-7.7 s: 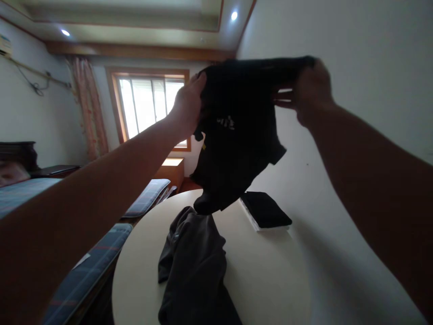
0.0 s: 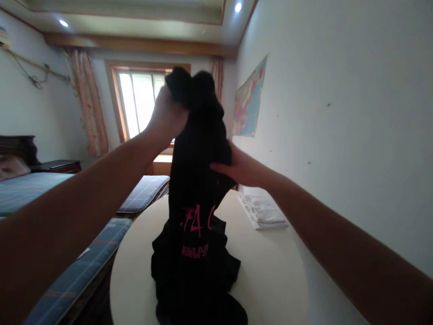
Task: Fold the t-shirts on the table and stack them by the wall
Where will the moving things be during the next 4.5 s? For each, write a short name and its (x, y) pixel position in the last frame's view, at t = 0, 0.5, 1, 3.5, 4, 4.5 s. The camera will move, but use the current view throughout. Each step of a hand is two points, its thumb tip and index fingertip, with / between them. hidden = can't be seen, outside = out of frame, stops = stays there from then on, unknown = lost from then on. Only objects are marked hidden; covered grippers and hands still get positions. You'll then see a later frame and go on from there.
black t-shirt with pink print: (200, 176) (203, 228) (184, 260) stops
off-white t-shirt: (264, 209) (264, 209) (256, 205) (246, 188) (252, 172) (204, 163)
left hand: (193, 105)/(194, 103) (202, 235)/(202, 220) (199, 235)/(201, 222) (213, 149)/(214, 137) (223, 94)/(227, 107) (177, 67)/(185, 43)
right hand: (213, 170)/(211, 144) (252, 209)/(255, 206) (265, 203)/(263, 206) unknown

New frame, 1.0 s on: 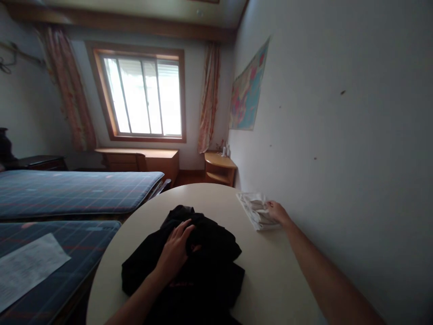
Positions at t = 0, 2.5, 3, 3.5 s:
off-white t-shirt: (260, 209) (267, 207) (268, 177) (199, 161)
left hand: (195, 243)/(196, 227) (211, 143)/(212, 128) (227, 58)/(232, 81) (153, 12)/outside

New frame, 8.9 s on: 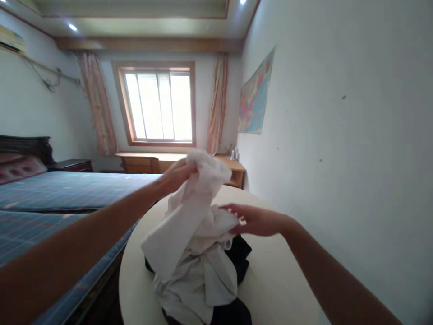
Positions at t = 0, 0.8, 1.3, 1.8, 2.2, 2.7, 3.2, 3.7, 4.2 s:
black t-shirt with pink print: (237, 256) (155, 244) (180, 230) (176, 215) (186, 214) stops
off-white t-shirt: (200, 284) (187, 288) hidden hidden hidden hidden hidden hidden hidden
white t-shirt: (193, 212) (201, 239) (187, 204) (181, 194) stops
right hand: (231, 228)/(219, 208) (224, 280)/(214, 254) (198, 234)/(199, 210) (179, 225)/(190, 203) (210, 230)/(208, 221) (223, 233)/(226, 222) stops

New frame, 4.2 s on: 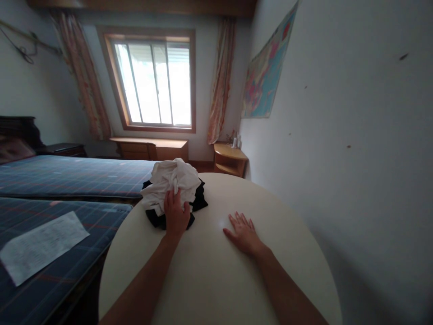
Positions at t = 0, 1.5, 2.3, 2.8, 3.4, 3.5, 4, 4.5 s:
white t-shirt: (173, 183) (213, 251) (212, 248) (228, 252) (228, 243) (228, 241) (219, 240) (228, 232)
left hand: (185, 202)/(182, 189) (212, 212)/(211, 211) (195, 207)/(197, 204) (208, 229)/(209, 233) (206, 226)/(200, 210) (203, 231)/(202, 215) (193, 209)/(193, 204) (210, 236)/(213, 222)

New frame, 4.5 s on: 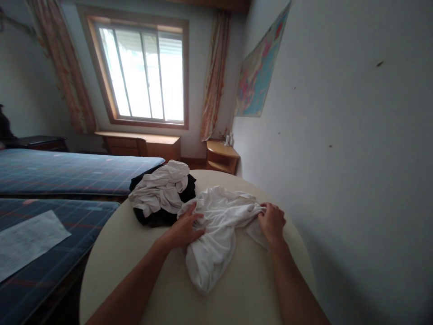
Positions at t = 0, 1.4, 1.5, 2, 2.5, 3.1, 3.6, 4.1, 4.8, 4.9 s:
white t-shirt: (218, 227) (225, 223) (227, 221) (223, 217) (222, 217) (227, 220) (225, 220) (218, 222) (216, 223) (218, 219)
left hand: (200, 232)/(203, 217) (202, 223)/(206, 223) (195, 211)/(198, 210) (191, 206)/(185, 202) (188, 223)/(186, 216) (186, 213)/(182, 189) (174, 208)/(179, 196) (181, 215)/(176, 190) (173, 202)/(168, 190) (165, 201)/(163, 190)
right hand: (262, 212)/(261, 207) (257, 205)/(258, 207) (266, 202)/(266, 204) (254, 206)/(266, 200) (255, 207)/(266, 198) (264, 203)/(271, 196) (266, 210)/(267, 208) unknown

